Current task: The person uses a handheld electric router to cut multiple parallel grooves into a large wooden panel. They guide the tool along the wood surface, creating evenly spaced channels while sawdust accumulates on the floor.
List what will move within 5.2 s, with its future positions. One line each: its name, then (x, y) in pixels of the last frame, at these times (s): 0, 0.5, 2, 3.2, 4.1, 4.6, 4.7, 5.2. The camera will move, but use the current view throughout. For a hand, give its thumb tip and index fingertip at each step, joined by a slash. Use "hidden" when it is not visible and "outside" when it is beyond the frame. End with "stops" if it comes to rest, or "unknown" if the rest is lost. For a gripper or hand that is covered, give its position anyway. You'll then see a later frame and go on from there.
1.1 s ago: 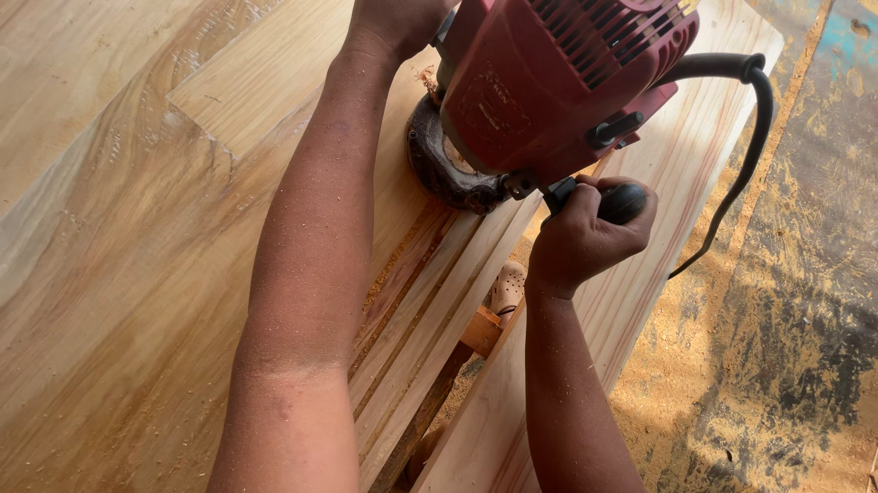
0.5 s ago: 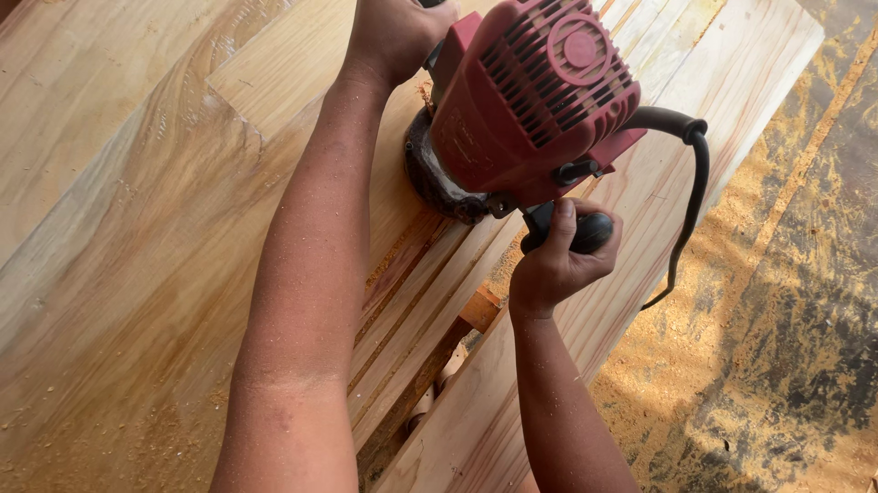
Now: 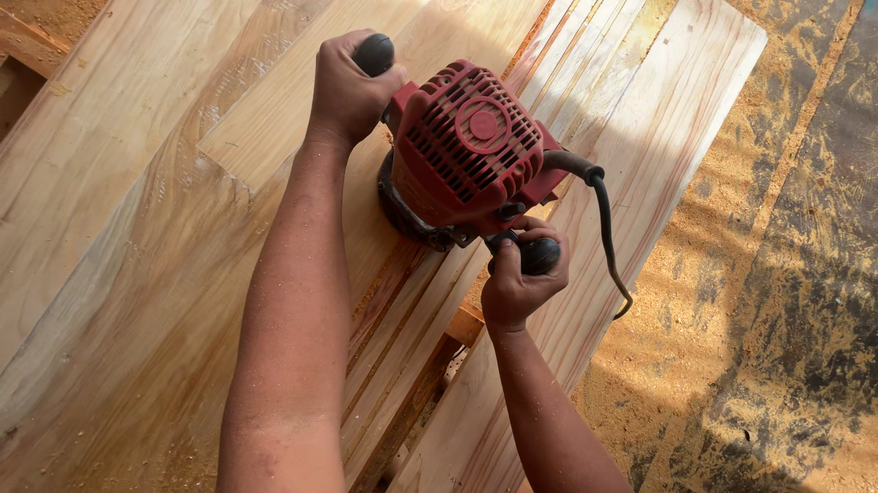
red electric router: (464, 153) (457, 173) (382, 296) (296, 448) outside outside outside outside
left hand: (391, 68)/(375, 78) (377, 85)/(363, 99) (299, 208)/(279, 222) unknown
right hand: (510, 240)/(521, 236) (501, 262)/(510, 256) (429, 383)/(437, 385) outside outside outside outside outside

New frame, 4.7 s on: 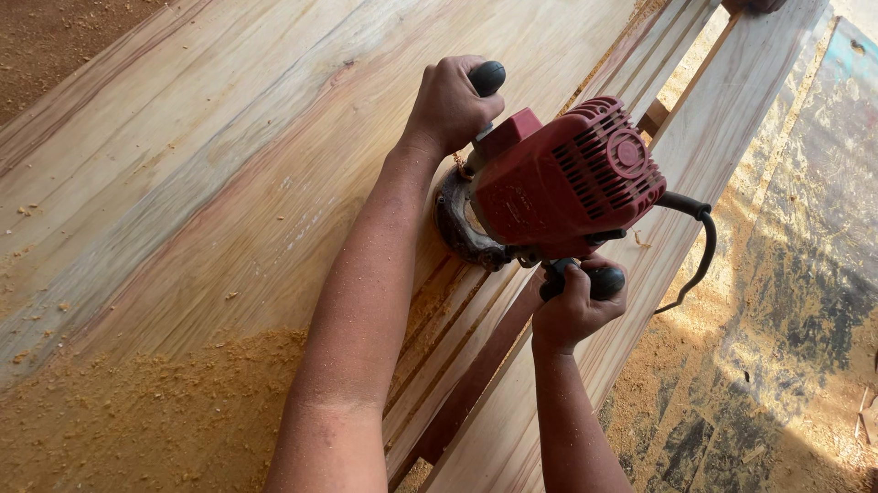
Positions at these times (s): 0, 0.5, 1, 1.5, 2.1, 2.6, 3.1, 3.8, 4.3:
red electric router: (556, 182) (516, 237) (484, 273) (467, 308) (430, 364) (381, 429) (336, 490) outside outside
left hand: (489, 95)/(482, 105) (444, 144)/(439, 150) (414, 181)/(414, 177) (392, 211)/(387, 214) (349, 259)/(351, 256) (297, 320)/(298, 317) (252, 373)/(249, 373) (196, 440)/(172, 459) outside
right hand: (578, 265)/(582, 266) (538, 323)/(545, 325) (509, 365)/(514, 366) (491, 396)/(499, 400) (456, 454)/(462, 459) outside outside outside outside

